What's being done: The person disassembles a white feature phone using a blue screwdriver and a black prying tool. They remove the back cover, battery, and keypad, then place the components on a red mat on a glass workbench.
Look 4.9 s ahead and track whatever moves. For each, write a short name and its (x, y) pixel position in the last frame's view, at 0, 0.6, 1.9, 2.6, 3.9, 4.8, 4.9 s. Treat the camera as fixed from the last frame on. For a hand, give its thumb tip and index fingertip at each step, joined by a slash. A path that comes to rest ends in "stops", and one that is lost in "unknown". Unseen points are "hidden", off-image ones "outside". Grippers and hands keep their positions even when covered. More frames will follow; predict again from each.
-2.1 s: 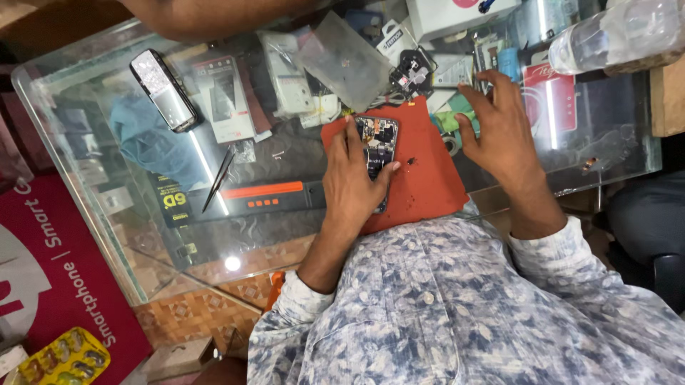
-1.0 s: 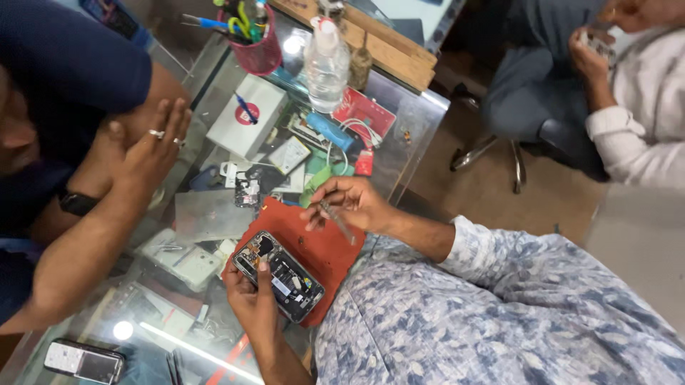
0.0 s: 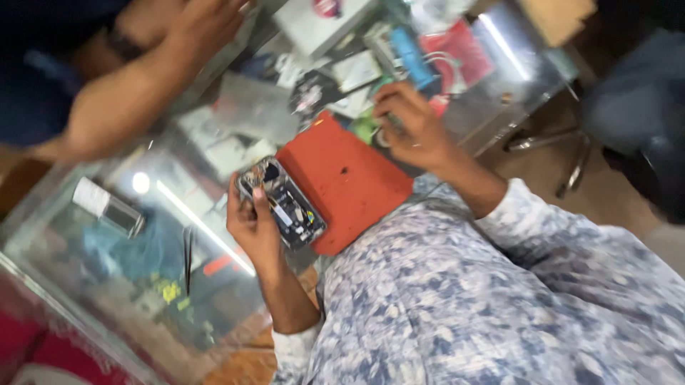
opened black smartphone: (281, 203) (244, 230) (227, 214) stops
left hand: (258, 188)/(237, 173) (251, 208)/(196, 214) (277, 162)/(264, 152) (310, 148)/(304, 157) stops
right hand: (386, 126)/(379, 114) (370, 142)/(371, 86) (428, 122)/(436, 93) (414, 135)/(418, 104) (424, 133)/(426, 107) (429, 131)/(430, 110) (439, 130)/(443, 111)

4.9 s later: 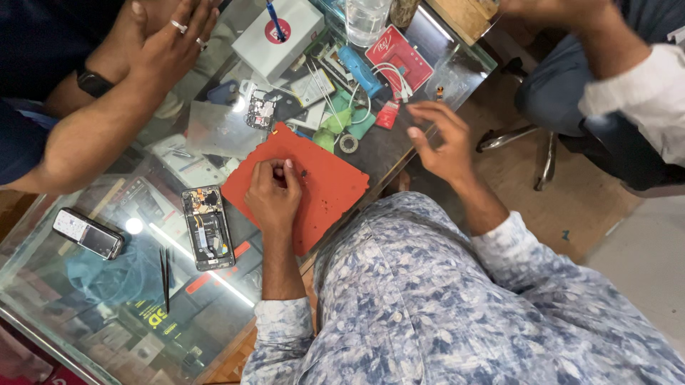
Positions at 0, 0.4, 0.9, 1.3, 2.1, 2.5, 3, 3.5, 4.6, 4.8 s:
white feature phone: hidden (493, 97) (411, 144) (319, 200) (293, 200) stops
blue screwdriver: (274, 19) (274, 19) hidden hidden hidden (345, 151) (333, 150) (321, 160) (313, 168) (311, 163)
left hand: (287, 160)/(283, 168) (284, 165)/(281, 171) (314, 187)/(288, 169) (330, 218)/(306, 185) (312, 214)/(255, 188) (308, 215)/(251, 189) (306, 219)/(242, 195) (306, 219)/(247, 197) (304, 217)/(240, 199) (303, 216)/(239, 199)
right hand: (411, 130)/(413, 112) (458, 125)/(479, 108) (401, 157)/(412, 138) (338, 188)/(325, 185) unknown

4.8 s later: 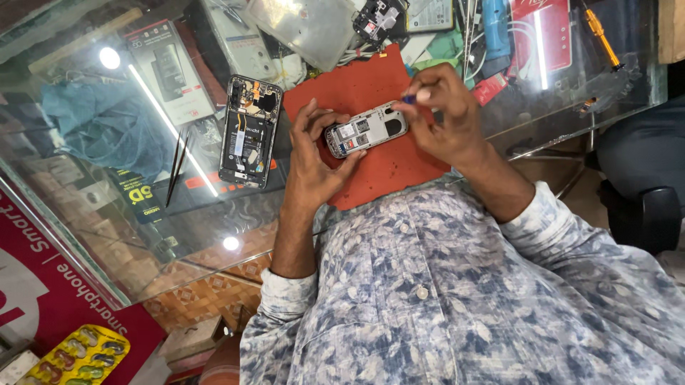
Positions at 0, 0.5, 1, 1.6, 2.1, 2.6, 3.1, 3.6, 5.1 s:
white feature phone: (366, 129) (365, 131) (369, 130) (370, 131) (373, 133) (374, 134) (374, 133) (359, 148) (374, 144)
blue screwdriver: (409, 99) (406, 103) (420, 90) (451, 80) (409, 106) (411, 106) (398, 100) (420, 95) (391, 122)
left hand: (363, 154)/(313, 103) (364, 153)/(315, 103) (364, 152)/(317, 102) (366, 154)/(323, 103) (380, 153)/(360, 102) (380, 156)/(359, 107) (381, 156)/(359, 107) (366, 166)/(341, 128) (374, 166)/(349, 135)
right hand: (398, 106)/(414, 93) (409, 111)/(420, 99) (405, 105)/(430, 82) (437, 91)/(477, 63) (401, 116)/(405, 103) (403, 116)/(410, 107) (403, 115)/(413, 101) (416, 106)/(416, 97) (383, 134)/(408, 119)

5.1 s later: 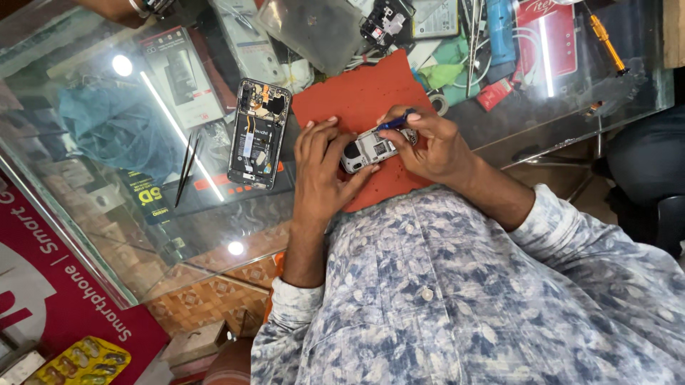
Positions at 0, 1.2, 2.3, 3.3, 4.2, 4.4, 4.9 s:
blue screwdriver: (394, 123) (376, 131) (372, 129) (382, 122) (449, 79) (480, 70) (491, 67)
left hand: (377, 167)/(353, 136) (372, 170)/(328, 119) (370, 171)/(328, 120) (371, 172)/(329, 121) (366, 145)/(364, 133) (360, 148)/(359, 133) (406, 115)/(405, 106)
right hand: (387, 135)/(411, 120) (377, 138)/(384, 130) (373, 138)/(373, 132) (372, 134)/(381, 114) (434, 90)/(482, 57) (462, 82)/(525, 44) (473, 79)/(540, 40)

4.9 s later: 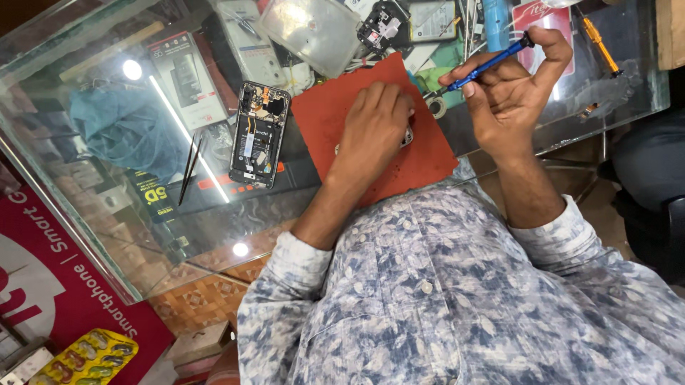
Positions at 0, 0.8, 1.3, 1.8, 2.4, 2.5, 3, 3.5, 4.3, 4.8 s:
blue screwdriver: (484, 67) (430, 99) (406, 123) (409, 116) (405, 122) (404, 120) (413, 110) (418, 113) (527, 30) (511, 37)
left hand: (403, 116)/(402, 107) (385, 161)/(377, 129) (384, 161)/(376, 129) (385, 161)/(375, 125) (386, 160)/(375, 126) (386, 160)/(375, 125) (384, 160)/(374, 127) (384, 162)/(375, 127) (408, 121)/(405, 119) (407, 112)/(421, 92)
right hand: (467, 80)/(529, 40) (421, 112)/(455, 89) (400, 125)/(415, 115) (401, 119)/(415, 107) (412, 124)/(412, 112) (408, 125)/(413, 110) (403, 122)/(412, 99) (409, 123)/(425, 99) (541, 48)/(542, 22) (516, 66)/(524, 43)

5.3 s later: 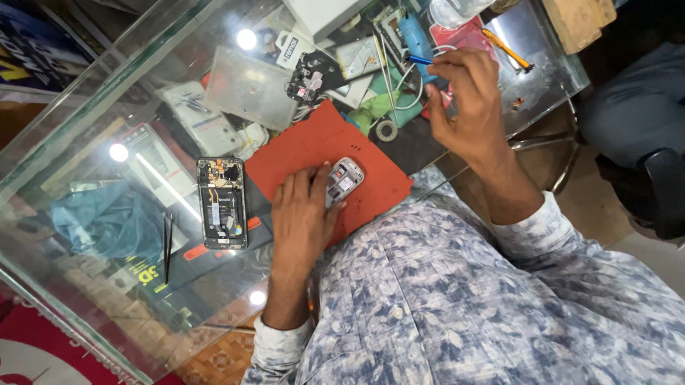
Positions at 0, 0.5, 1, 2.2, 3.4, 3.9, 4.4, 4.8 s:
white feature phone: (334, 186) (310, 195) (288, 194) (301, 192) (311, 194) (312, 195) (310, 195) (299, 206)
left hand: (343, 207)/(324, 162) (316, 203)/(282, 158) (304, 195)/(257, 175) (318, 197)/(274, 164) (339, 207)/(281, 156) (343, 205)/(292, 160) (342, 202)/(291, 164) (334, 213)/(274, 173)
right hand: (432, 87)/(434, 71) (344, 236)/(331, 195) (381, 110)/(397, 102) (347, 208)/(325, 199) (334, 199)/(295, 172) (331, 197)/(295, 180) (333, 194)/(299, 180) (315, 192)/(290, 178)

